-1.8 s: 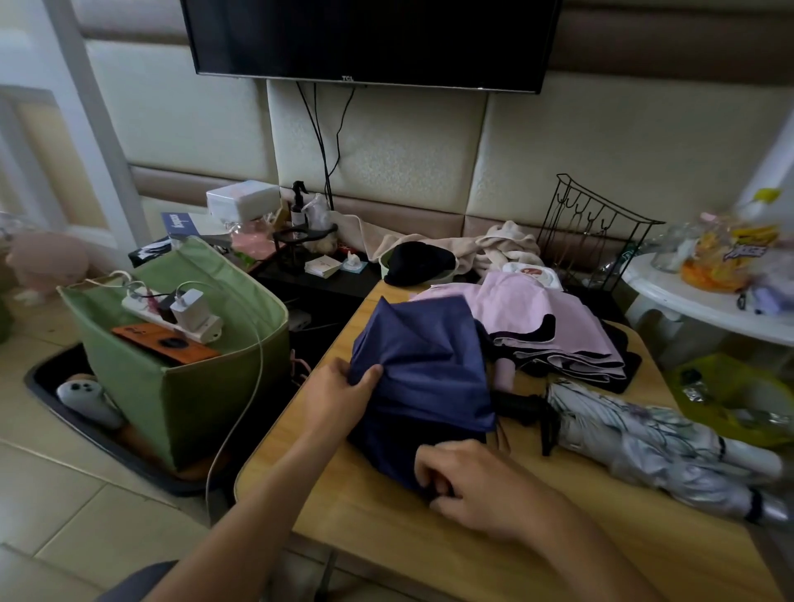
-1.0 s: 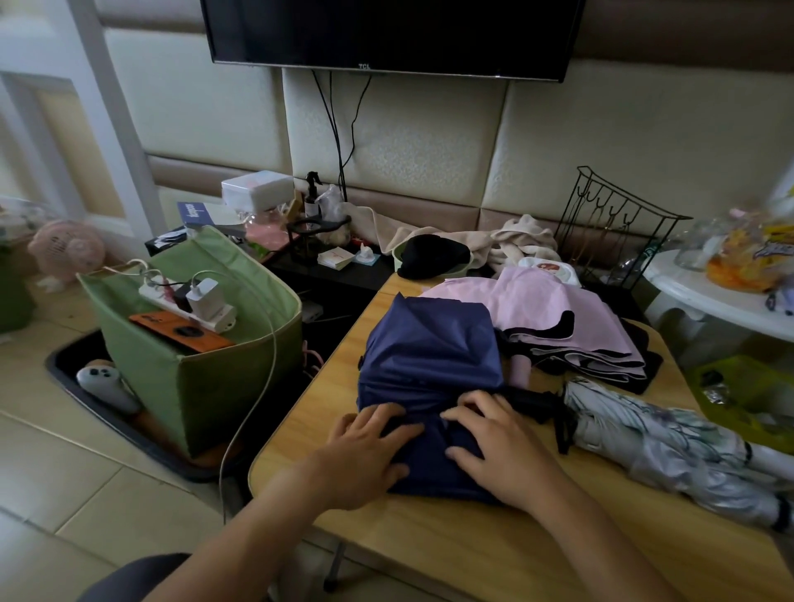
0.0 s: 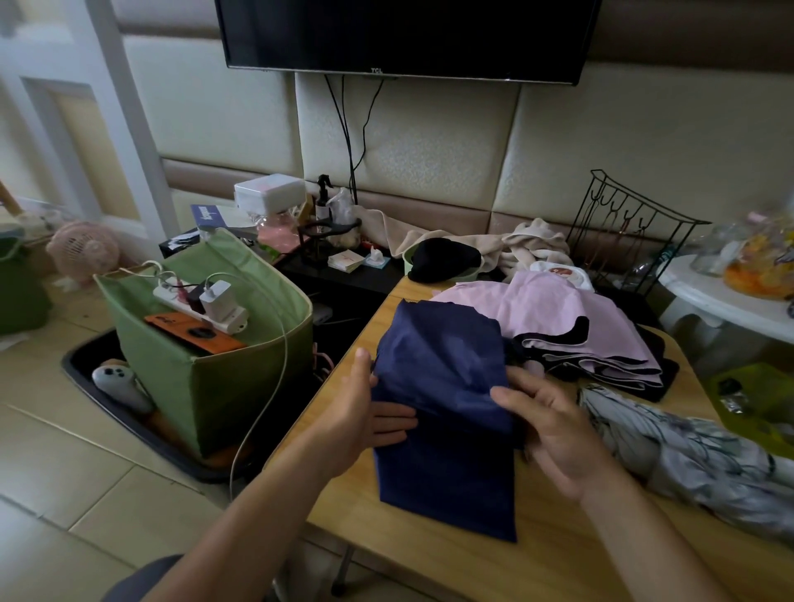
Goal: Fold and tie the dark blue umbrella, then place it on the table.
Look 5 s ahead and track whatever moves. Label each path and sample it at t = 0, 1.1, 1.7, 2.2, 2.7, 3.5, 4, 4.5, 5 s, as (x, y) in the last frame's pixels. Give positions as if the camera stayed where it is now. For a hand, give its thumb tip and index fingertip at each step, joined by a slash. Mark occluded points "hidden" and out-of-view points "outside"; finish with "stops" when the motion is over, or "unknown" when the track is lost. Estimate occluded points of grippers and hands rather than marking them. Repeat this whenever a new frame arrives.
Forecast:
left hand: (365, 347)/(378, 373) (358, 438)/(349, 452) (351, 458)/(350, 465) (368, 439)/(343, 465) (357, 386)/(392, 448) (408, 405)/(407, 404) (404, 403)/(407, 399) (403, 408)/(391, 371) (435, 460)/(436, 403)
right hand: (485, 400)/(478, 379) (443, 517)/(474, 532) (436, 469)/(473, 535) (415, 472)/(429, 469) (436, 459)/(434, 451) (439, 441)/(466, 463) (497, 397)/(479, 394) (493, 422)/(494, 414) (492, 389)/(507, 367)

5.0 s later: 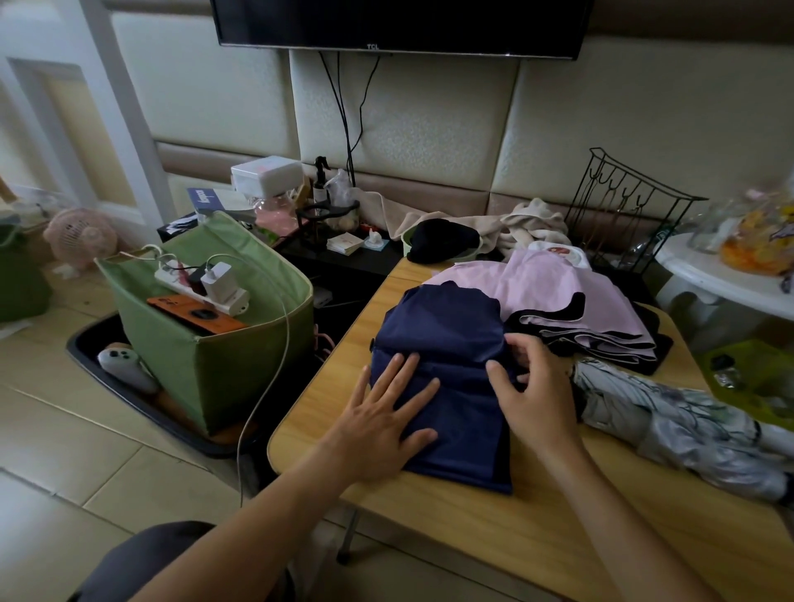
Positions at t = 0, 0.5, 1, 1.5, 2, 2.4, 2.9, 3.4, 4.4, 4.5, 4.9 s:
left hand: (435, 430)/(435, 376) (433, 427)/(435, 378) (433, 428)/(436, 378) (360, 339)/(380, 342) (381, 364)/(382, 376) (380, 378)/(379, 384) (382, 406)/(375, 395) (381, 398)/(371, 399) (429, 444)/(429, 377) (432, 457)/(431, 379) (430, 475)/(431, 380)
right hand: (490, 362)/(504, 341) (484, 341)/(497, 336) (474, 369)/(471, 358) (471, 392)/(454, 366) (456, 416)/(450, 389) (461, 402)/(449, 399) (479, 377)/(493, 425) (448, 441)/(457, 446) (453, 402)/(455, 387) (486, 367)/(487, 357) (494, 331)/(491, 338)

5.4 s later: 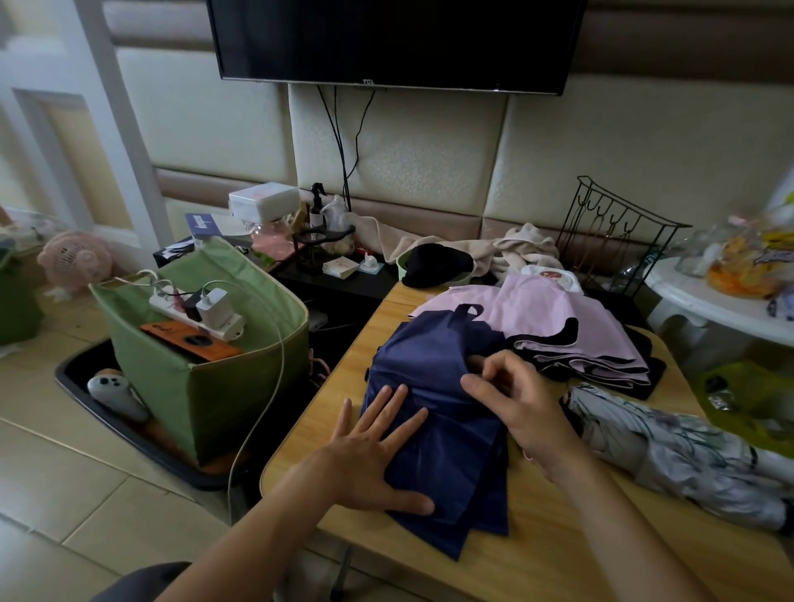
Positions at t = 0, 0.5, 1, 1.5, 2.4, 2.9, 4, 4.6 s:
left hand: (430, 507)/(427, 407) (364, 360)/(380, 393) (388, 431)/(390, 416) (381, 431)/(383, 411) (386, 430)/(403, 408) (389, 424)/(371, 435) (360, 429)/(352, 420) (361, 435)/(350, 420)
right hand: (459, 379)/(481, 380) (457, 417)/(470, 428) (457, 411)/(431, 395) (434, 442)/(461, 436) (440, 450)/(465, 449) (438, 453)/(463, 453) (444, 489)/(463, 515) (460, 488)/(479, 506)

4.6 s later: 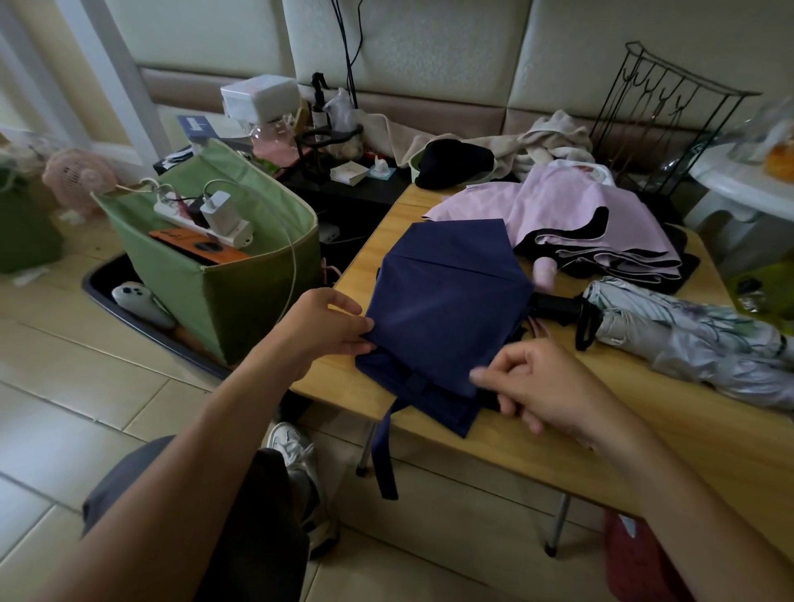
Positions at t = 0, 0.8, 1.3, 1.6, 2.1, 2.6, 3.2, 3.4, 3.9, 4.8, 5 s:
left hand: (374, 326)/(363, 313) (376, 326)/(366, 314) (370, 326)/(357, 308) (383, 308)/(395, 292) (401, 352)/(423, 327) (409, 294)/(409, 305) (416, 324)/(410, 305) (417, 321)/(412, 304) (410, 271)/(416, 277) (407, 253)/(403, 253) (397, 247)/(399, 254)
right hand: (472, 370)/(490, 387) (408, 393)/(412, 378) (403, 399)/(400, 362) (399, 392)/(392, 376) (423, 384)/(438, 372) (510, 265)/(529, 274) (488, 263)/(500, 249) (492, 262)/(490, 257) (513, 264)/(512, 271) (499, 279)/(497, 270) (486, 288)/(479, 290)

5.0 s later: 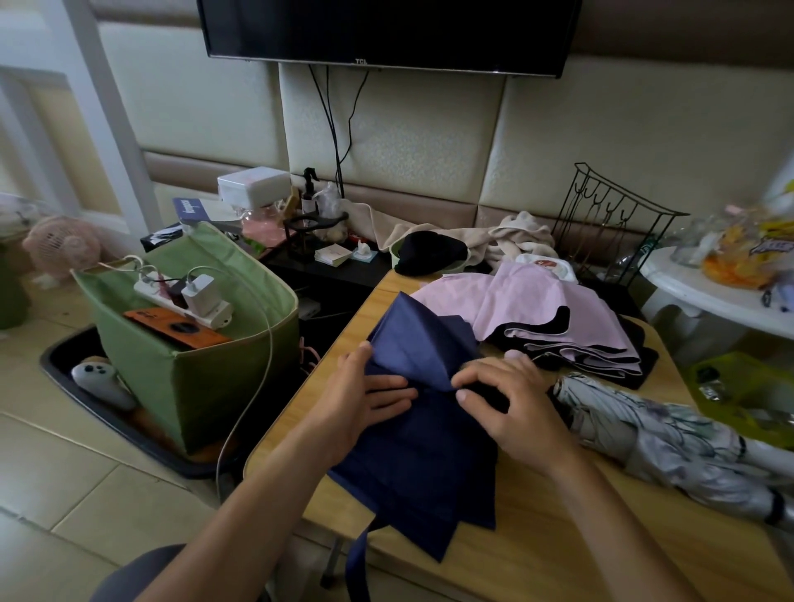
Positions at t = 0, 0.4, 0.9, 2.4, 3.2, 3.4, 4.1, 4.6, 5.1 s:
left hand: (374, 344)/(376, 348) (365, 323)/(387, 348) (367, 345)/(374, 370) (371, 384)/(367, 376) (351, 400)/(350, 401) (353, 399)/(350, 400) (401, 388)/(413, 393) (375, 378)/(383, 370) (350, 346)/(384, 371)
right hand: (459, 390)/(453, 390) (449, 418)/(452, 428) (462, 379)/(452, 382) (471, 445)/(485, 446) (452, 448)/(479, 491) (489, 395)/(507, 419) (437, 446)/(445, 438) (452, 352)/(471, 353) (438, 338)/(448, 334)

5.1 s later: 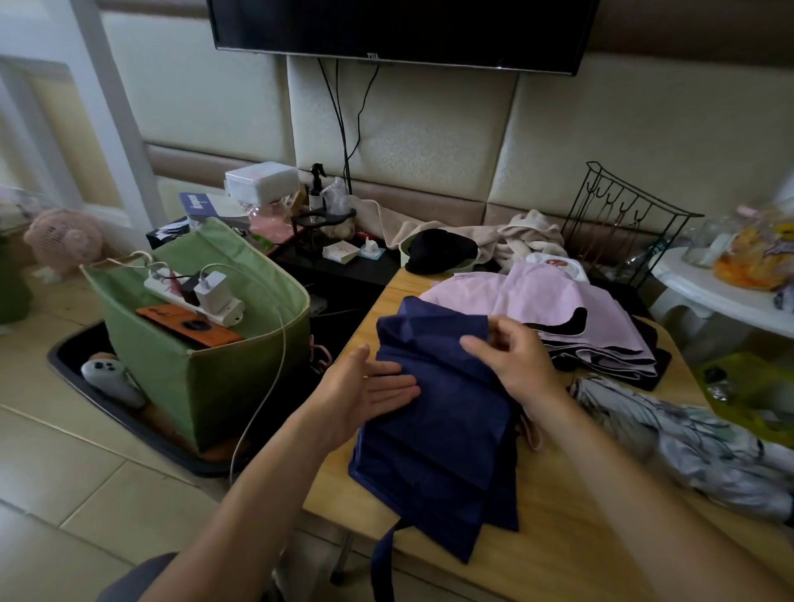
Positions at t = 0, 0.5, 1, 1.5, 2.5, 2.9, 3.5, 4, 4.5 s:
dark blue folding umbrella: (439, 411) (440, 410) (440, 411) (437, 409) (443, 407) (447, 408) (442, 422) (442, 427) (441, 428)
left hand: (369, 346)/(403, 372) (389, 394)/(372, 381) (382, 380)/(372, 378) (385, 383)/(370, 367) (428, 411)/(425, 362) (435, 429)/(427, 362) (388, 348)/(384, 351) (413, 375)/(408, 382) (407, 404)/(396, 414)
right hand: (459, 340)/(468, 335) (479, 441)/(478, 437) (476, 469)/(486, 471) (484, 424)/(460, 431) (431, 398)/(449, 356) (467, 313)/(480, 324) (480, 400)/(490, 398) (477, 455)/(492, 455) (479, 463)/(495, 462)

